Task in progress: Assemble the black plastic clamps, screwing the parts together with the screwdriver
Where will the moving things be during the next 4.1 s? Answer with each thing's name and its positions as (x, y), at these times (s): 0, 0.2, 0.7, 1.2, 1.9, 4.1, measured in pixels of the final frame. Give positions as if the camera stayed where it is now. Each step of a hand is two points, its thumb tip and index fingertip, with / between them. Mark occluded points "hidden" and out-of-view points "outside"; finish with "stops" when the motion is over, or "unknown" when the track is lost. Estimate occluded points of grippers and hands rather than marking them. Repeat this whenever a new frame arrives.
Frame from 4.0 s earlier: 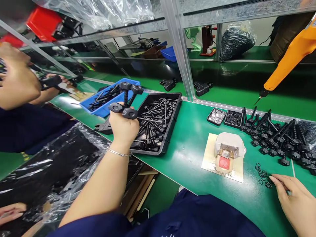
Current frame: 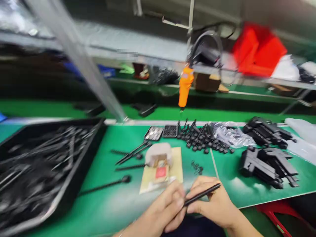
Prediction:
black threaded rod with knob: (200, 195) (201, 197) (199, 219) (173, 229) (178, 230) (169, 189)
left hand: (183, 202)/(183, 213) (176, 197)/(181, 198) (177, 205)/(179, 195) (169, 203)/(176, 194) (172, 213)/(182, 196) (152, 202)/(155, 199)
right hand: (180, 213)/(183, 202) (183, 205)/(182, 203) (178, 206)/(175, 204) (174, 206)/(174, 196) (179, 206)/(176, 198) (203, 166)/(205, 171)

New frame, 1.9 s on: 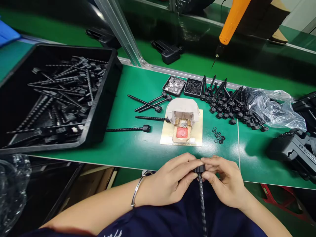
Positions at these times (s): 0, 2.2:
black threaded rod with knob: (201, 196) (193, 153)
left hand: (193, 174)/(208, 165) (175, 162)/(178, 158)
right hand: (204, 174)/(200, 163) (227, 136)/(226, 140)

